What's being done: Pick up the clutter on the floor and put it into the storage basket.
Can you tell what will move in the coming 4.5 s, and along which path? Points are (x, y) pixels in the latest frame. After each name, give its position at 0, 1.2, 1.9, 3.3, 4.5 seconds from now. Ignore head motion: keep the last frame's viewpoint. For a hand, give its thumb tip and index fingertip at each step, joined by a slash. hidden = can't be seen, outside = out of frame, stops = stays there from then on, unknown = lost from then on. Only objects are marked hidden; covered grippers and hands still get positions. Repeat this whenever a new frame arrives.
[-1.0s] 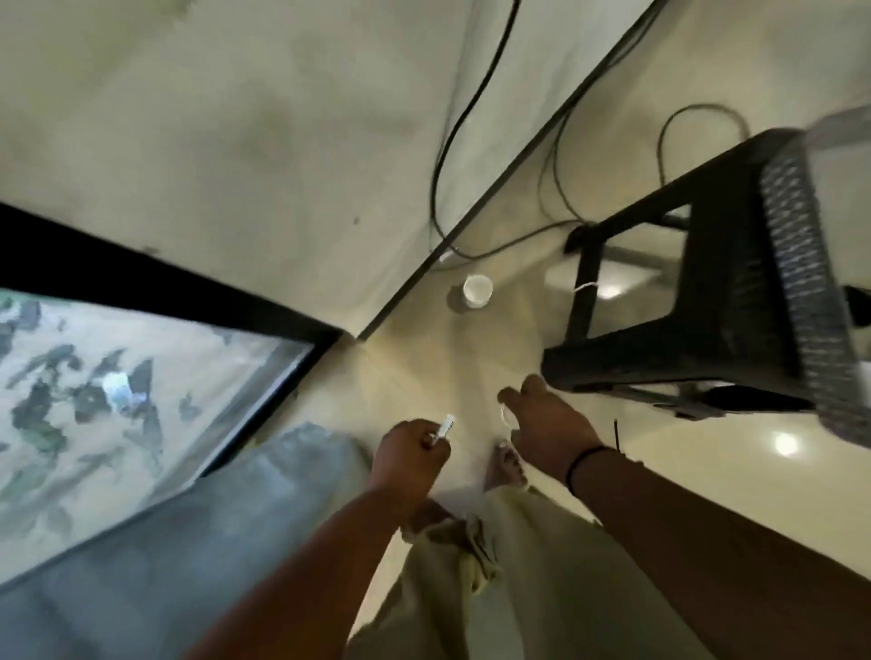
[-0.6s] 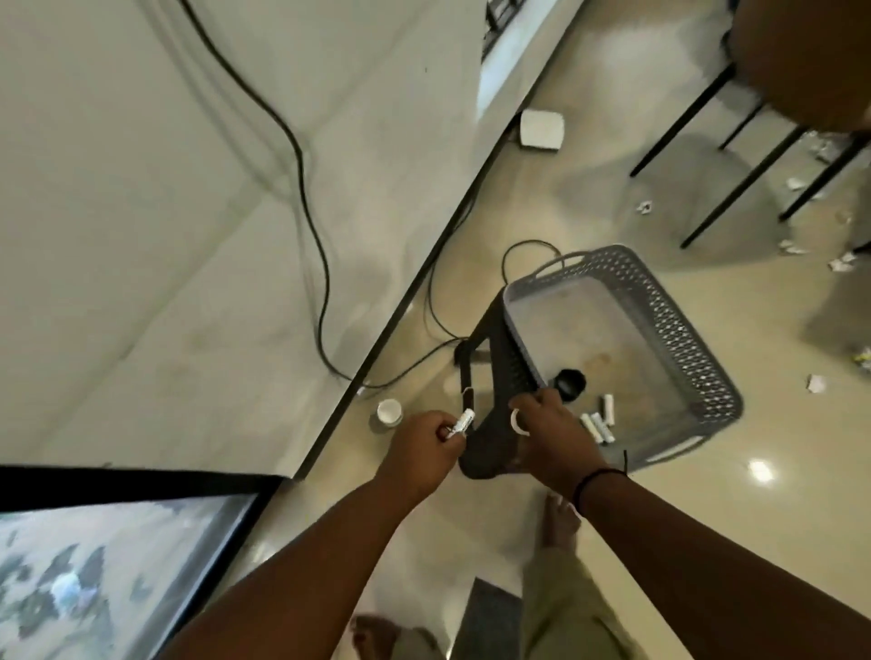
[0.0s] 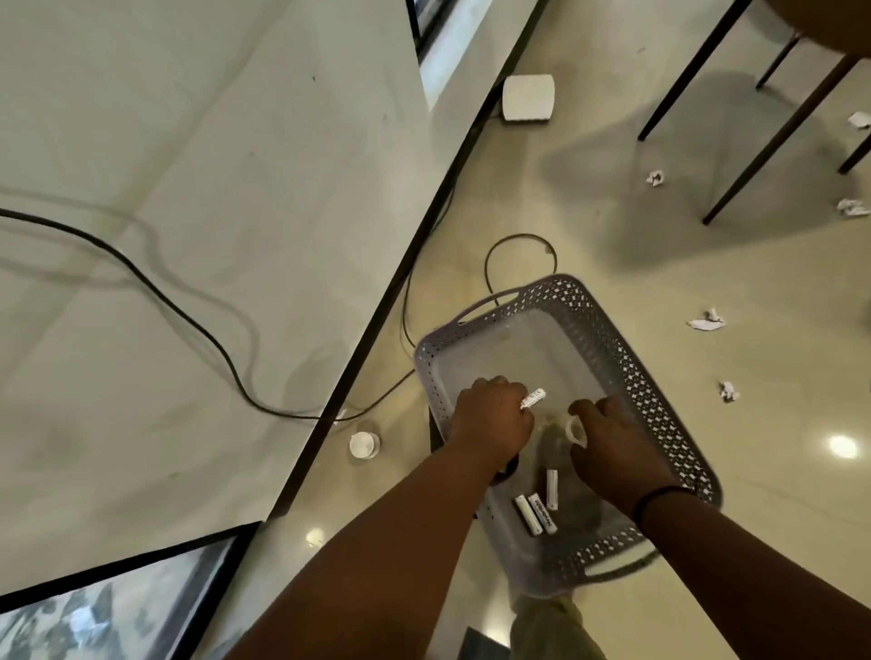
white battery: (532, 399) (532, 426) stops
small white cup: (363, 445) (363, 445) (363, 445) (349, 500) (605, 469)
left hand: (525, 404)/(521, 395) (237, 483)/(238, 459) (308, 512)/(304, 497) (299, 539)/(302, 508) (462, 484)/(456, 465)
right hand: (577, 448)/(570, 411) (302, 499)/(303, 459) (344, 495)/(349, 467) (330, 534)/(337, 475) (593, 499)/(613, 440)

